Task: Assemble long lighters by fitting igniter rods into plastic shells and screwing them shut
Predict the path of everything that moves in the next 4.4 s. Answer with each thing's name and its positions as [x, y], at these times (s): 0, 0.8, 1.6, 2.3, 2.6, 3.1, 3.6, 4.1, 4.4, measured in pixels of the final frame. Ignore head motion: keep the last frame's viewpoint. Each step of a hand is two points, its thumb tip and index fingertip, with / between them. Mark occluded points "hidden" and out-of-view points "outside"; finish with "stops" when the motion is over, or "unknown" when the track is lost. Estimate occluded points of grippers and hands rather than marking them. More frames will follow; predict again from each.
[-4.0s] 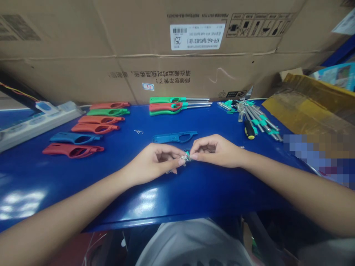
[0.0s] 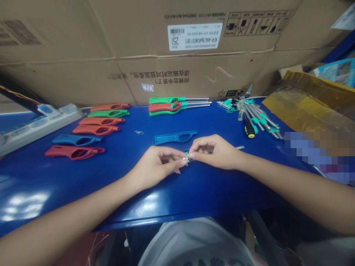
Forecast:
clear lighter fuel tank: [180, 163] [179, 162] [178, 161] [171, 160] [173, 159] [173, 158] [174, 159] [175, 158] [177, 159]
left hand: [190, 163]/[189, 159] [189, 161]/[186, 153] [189, 161]/[188, 151] [178, 158]/[180, 156] [179, 161]/[180, 160] [174, 161]/[177, 160] [174, 161]/[176, 160] [177, 160]/[179, 158] [179, 161]/[184, 158]
right hand: [189, 157]/[191, 159] [189, 155]/[188, 156] [188, 155]/[189, 158] [190, 149]/[188, 150] [191, 148]/[188, 149] [192, 148]/[187, 150] [193, 164]/[180, 158] [190, 162]/[184, 154] [188, 164]/[188, 159]

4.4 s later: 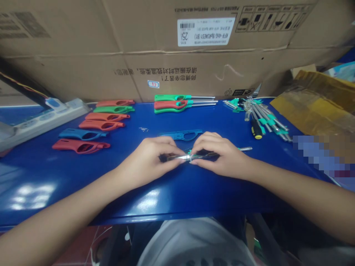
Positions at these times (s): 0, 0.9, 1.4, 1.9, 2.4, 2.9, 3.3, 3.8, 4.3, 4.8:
left hand: [184, 160]/[189, 156] [185, 160]/[190, 154] [186, 160]/[192, 155] [184, 158]/[190, 155] [178, 159]/[181, 158] [178, 159]/[181, 158] [177, 159]/[179, 159] stops
right hand: [192, 162]/[193, 158] [195, 158]/[195, 154] [196, 160]/[196, 157] [195, 161]/[193, 156] [196, 163]/[185, 150] [196, 160]/[185, 153] [198, 161]/[185, 154] [196, 160]/[185, 155] [198, 162]/[186, 155] [198, 168]/[184, 158]

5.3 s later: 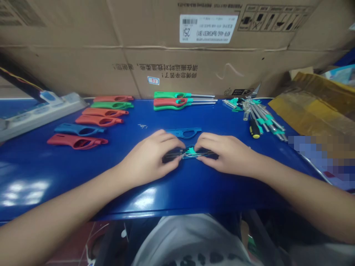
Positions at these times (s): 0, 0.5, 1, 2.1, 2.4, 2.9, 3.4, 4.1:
blue lighter shell cover: [180, 133] [180, 133] [180, 133] [186, 136] [189, 131] [184, 148] [184, 152] [183, 152]
left hand: [180, 157]/[186, 150] [182, 158]/[194, 156] [181, 159]/[192, 157] [181, 153]/[189, 144] [175, 141]/[184, 130] [177, 156]/[183, 147] [173, 158]/[180, 152] [173, 159]/[179, 153]
right hand: [200, 157]/[197, 153] [200, 157]/[198, 156] [204, 153]/[202, 155] [205, 140]/[202, 139] [204, 132]/[206, 131] [197, 152]/[192, 140] [193, 158]/[190, 146] [193, 159]/[191, 147]

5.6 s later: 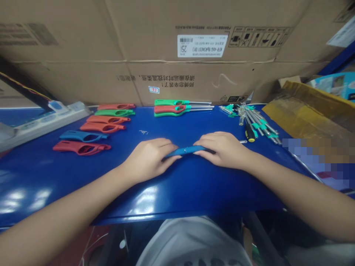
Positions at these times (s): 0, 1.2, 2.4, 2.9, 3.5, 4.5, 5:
blue lighter shell with igniter rod: [187, 152] [186, 159] [185, 140] [185, 146] [185, 151] [190, 151] [193, 151]
blue lighter shell cover: [183, 150] [182, 157] [178, 140] [179, 145] [179, 151] [185, 150] [189, 151]
black and yellow screwdriver: [248, 131] [248, 131] [248, 131] [248, 131] [248, 131] [255, 123] [259, 119]
left hand: [180, 157]/[179, 153] [184, 165]/[183, 158] [176, 146]/[177, 141] [180, 152]/[177, 154] [181, 158]/[180, 155] [177, 156]/[180, 146] [175, 157]/[181, 148]
right hand: [196, 153]/[194, 149] [194, 161]/[186, 156] [216, 138]/[217, 136] [201, 147]/[199, 143] [202, 152]/[198, 151] [222, 131]/[231, 130] [252, 121]/[258, 120]

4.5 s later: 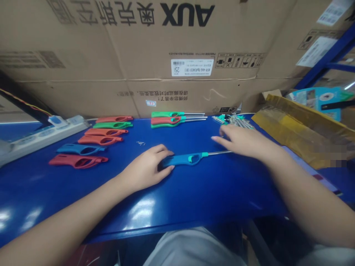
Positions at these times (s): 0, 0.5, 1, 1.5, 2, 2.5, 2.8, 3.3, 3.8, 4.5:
blue lighter shell with igniter rod: [186, 160] [188, 161] [188, 165] [188, 165] [195, 170] stops
blue lighter shell cover: [181, 160] [184, 160] [186, 164] [186, 164] [192, 169] stops
black and yellow screwdriver: [245, 132] [248, 129] [171, 128] [164, 132] [192, 134] [199, 135] [200, 136] [200, 137] [199, 142] [198, 144]
left hand: [173, 166]/[176, 156] [171, 167]/[178, 158] [179, 172]/[183, 161] [180, 174]/[184, 162] [183, 179]/[189, 167] [181, 169]/[182, 160] [180, 167]/[183, 166] [182, 169]/[183, 170] [185, 180]/[188, 181] [186, 181]/[187, 168]
right hand: [216, 140]/[224, 139] [242, 130]/[247, 129] [175, 125]/[176, 124] [169, 127]/[170, 127] [200, 119]/[198, 126] [204, 120]/[205, 125] [205, 120]/[205, 126] [205, 121]/[208, 125] [198, 144]/[198, 121] [190, 153]/[193, 123]

